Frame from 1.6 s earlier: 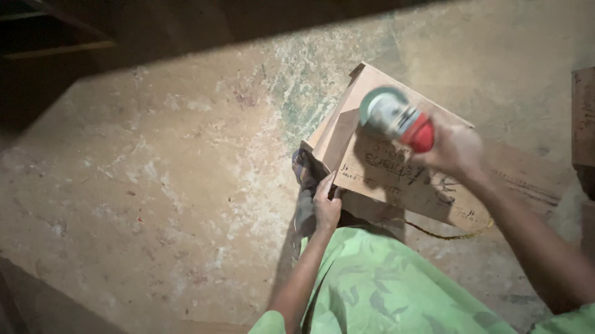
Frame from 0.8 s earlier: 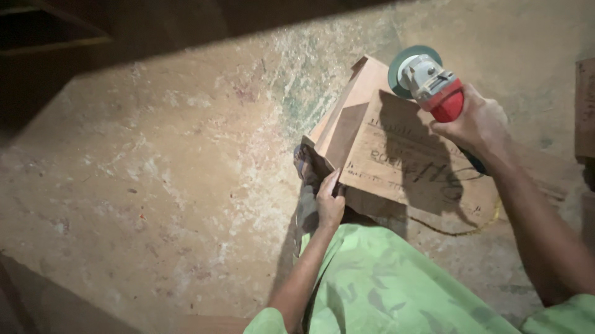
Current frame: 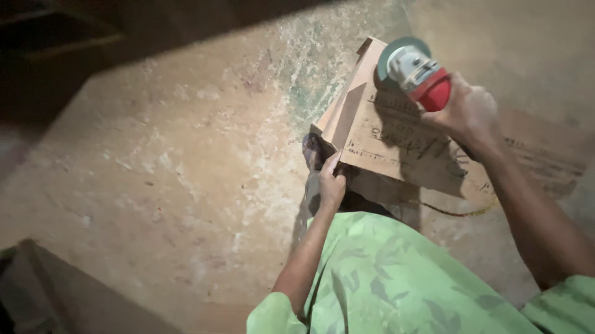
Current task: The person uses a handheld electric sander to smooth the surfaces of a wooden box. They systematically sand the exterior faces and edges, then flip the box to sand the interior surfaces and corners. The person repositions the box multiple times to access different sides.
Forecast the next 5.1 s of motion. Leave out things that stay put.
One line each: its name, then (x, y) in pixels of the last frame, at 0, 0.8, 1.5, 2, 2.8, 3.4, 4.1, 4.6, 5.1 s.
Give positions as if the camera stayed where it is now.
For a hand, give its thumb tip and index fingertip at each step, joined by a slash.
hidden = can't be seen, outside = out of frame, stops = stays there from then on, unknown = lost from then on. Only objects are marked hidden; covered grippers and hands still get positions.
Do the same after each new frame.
red and silver electric sander: (425, 82) (372, 209) (434, 222) (369, 187) (407, 185) (385, 158) (399, 145) (397, 132) (446, 140)
plywood box with printed side: (442, 148) (426, 154) (439, 158) (441, 156) (447, 153) (450, 154) (456, 148) (458, 151) (464, 149)
left hand: (339, 171)/(341, 152) (365, 85)/(369, 76) (364, 84)/(366, 85) (365, 84)/(366, 84) (356, 63)/(366, 76) (352, 63)/(365, 78) stops
right hand: (425, 116)/(449, 85) (355, 228)/(383, 220) (406, 238)/(440, 234) (357, 212)/(386, 202) (386, 208)/(417, 203) (370, 186)/(402, 175) (381, 172)/(411, 161) (381, 162)/(411, 148) (420, 164)/(455, 157)

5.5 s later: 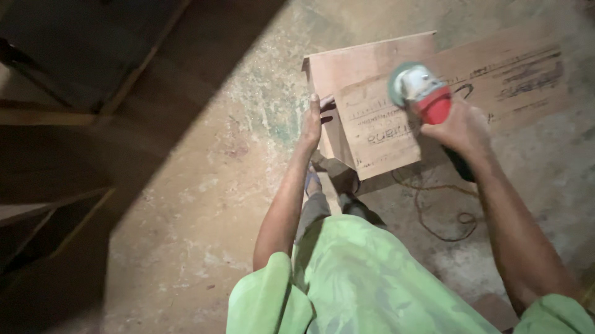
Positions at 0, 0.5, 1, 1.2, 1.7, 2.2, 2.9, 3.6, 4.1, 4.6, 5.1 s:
red and silver electric sander: (430, 96) (382, 101) (516, 63) (518, 68) (514, 78) (437, 112) (465, 118) (508, 121) (454, 147) (490, 153) (568, 137)
plywood box with printed side: (456, 93) (446, 97) (430, 115) (432, 111) (437, 112) (443, 102) (429, 110) (433, 111) (433, 109) (429, 108) (420, 110)
left hand: (312, 98)/(333, 98) (312, 97)/(332, 97) (317, 103)/(327, 110) (325, 97)/(329, 107) (330, 93)/(331, 109) (327, 92)/(328, 112) (322, 94)/(326, 112) (326, 91)/(327, 110) (326, 90)/(328, 108) (326, 88)/(325, 106) (319, 94)/(323, 106)
right hand: (422, 127)/(444, 102) (387, 132)/(401, 100) (506, 97)/(537, 68) (503, 100)/(543, 64) (504, 111)/(524, 93) (447, 139)/(460, 119) (475, 147)/(487, 132) (501, 153)/(520, 133) (464, 175)/(481, 153) (489, 180)/(509, 159) (553, 164)/(579, 149)

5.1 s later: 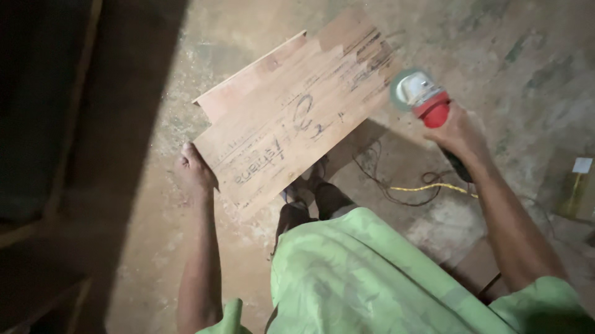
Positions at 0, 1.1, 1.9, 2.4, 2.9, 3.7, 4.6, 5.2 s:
red and silver electric sander: (427, 101) (372, 129) (414, 91) (382, 95) (377, 87) (377, 67) (409, 21) (409, 8)
left hand: (188, 147)/(202, 154) (236, 106)/(231, 114) (237, 108)/(230, 118) (236, 107)/(231, 118) (237, 107)/(231, 116) stops
right hand: (424, 132)/(442, 108) (388, 155)/(399, 130) (417, 119)/(431, 91) (395, 120)/(401, 95) (389, 112)/(398, 87) (388, 94)/(395, 65) (404, 52)/(423, 27) (412, 41)/(428, 11)

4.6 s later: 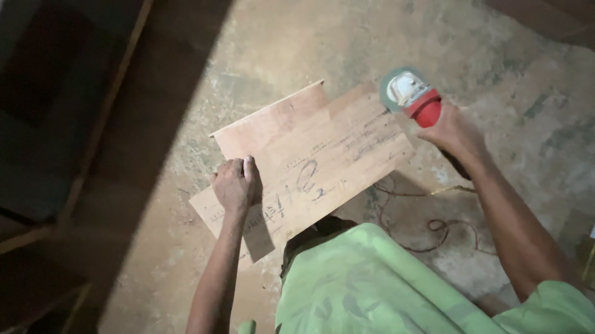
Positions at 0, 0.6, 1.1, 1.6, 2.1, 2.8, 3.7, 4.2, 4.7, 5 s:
red and silver electric sander: (418, 100) (419, 88) (362, 112) (400, 96) (443, 165) (448, 162) (439, 164) (456, 162) (475, 220) (484, 250)
plywood box with printed side: (302, 173) (302, 171) (302, 174) (303, 174) (301, 170) (300, 171) (298, 169) (299, 170) (301, 171) (309, 200)
left hand: (248, 159)/(243, 165) (248, 159)/(243, 165) (248, 160)/(244, 166) (248, 159)/(243, 167) (245, 158)/(241, 164) (244, 158)/(240, 164) (243, 156)/(238, 163) (242, 157)/(237, 163) (349, 93)/(329, 95) (339, 120)/(323, 126)
right hand: (410, 128)/(431, 107) (420, 119)/(438, 93) (374, 138)/(382, 114) (401, 126)/(419, 97) (440, 194)/(460, 171) (440, 188)/(467, 164) (438, 194)/(456, 172) (448, 184)/(471, 168) (454, 241)/(475, 232) (461, 262)/(482, 255)

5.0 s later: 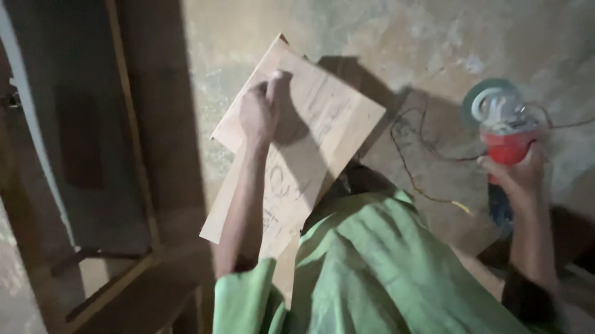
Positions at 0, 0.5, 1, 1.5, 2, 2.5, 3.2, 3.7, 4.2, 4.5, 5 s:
red and silver electric sander: (508, 133) (514, 106) (476, 123) (357, 168) (319, 189) (320, 182) (322, 172) (373, 68) (355, 98) (390, 25) (390, 43)
plywood box with printed side: (290, 162) (321, 115) (291, 94) (272, 120) (270, 125) (267, 127) (269, 118) (265, 122) (262, 119) stops
left hand: (277, 75)/(274, 86) (214, 143)/(233, 138) (185, 142)/(210, 139) (180, 155)/(188, 140) (198, 152)/(195, 147) (199, 154)/(196, 151) (200, 158)/(198, 153) (197, 167)/(192, 163) (236, 93)/(213, 88) (233, 98)/(221, 102) (228, 92)/(223, 103)
right hand: (482, 158)/(510, 139) (483, 140)/(514, 122) (453, 160)/(483, 134) (369, 202)/(370, 158) (341, 213)/(332, 176) (341, 208)/(334, 170) (343, 197)/(338, 159) (389, 103)/(398, 58) (383, 122)/(382, 88) (411, 64)/(411, 19) (411, 75)/(413, 27)

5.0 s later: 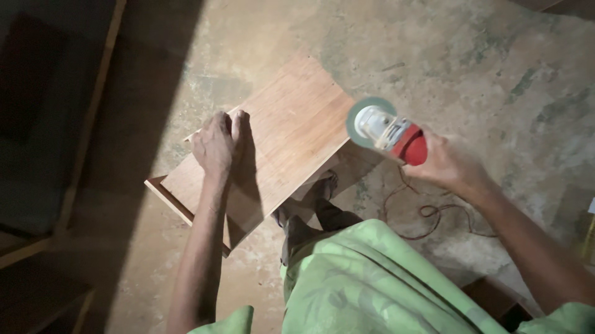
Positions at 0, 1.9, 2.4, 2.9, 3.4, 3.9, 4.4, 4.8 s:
red and silver electric sander: (396, 136) (337, 232) (318, 240) (350, 215) (310, 235) (367, 194) (345, 212) (381, 184)
plywood box with printed side: (256, 151) hidden hidden hidden (259, 158) (238, 143) stops
right hand: (405, 169)/(416, 132) (341, 265)/(355, 232) (329, 268)/(337, 238) (352, 252)/(370, 216) (322, 263)/(331, 228) (372, 229)/(385, 196) (359, 243)/(368, 208) (386, 220)/(400, 186)

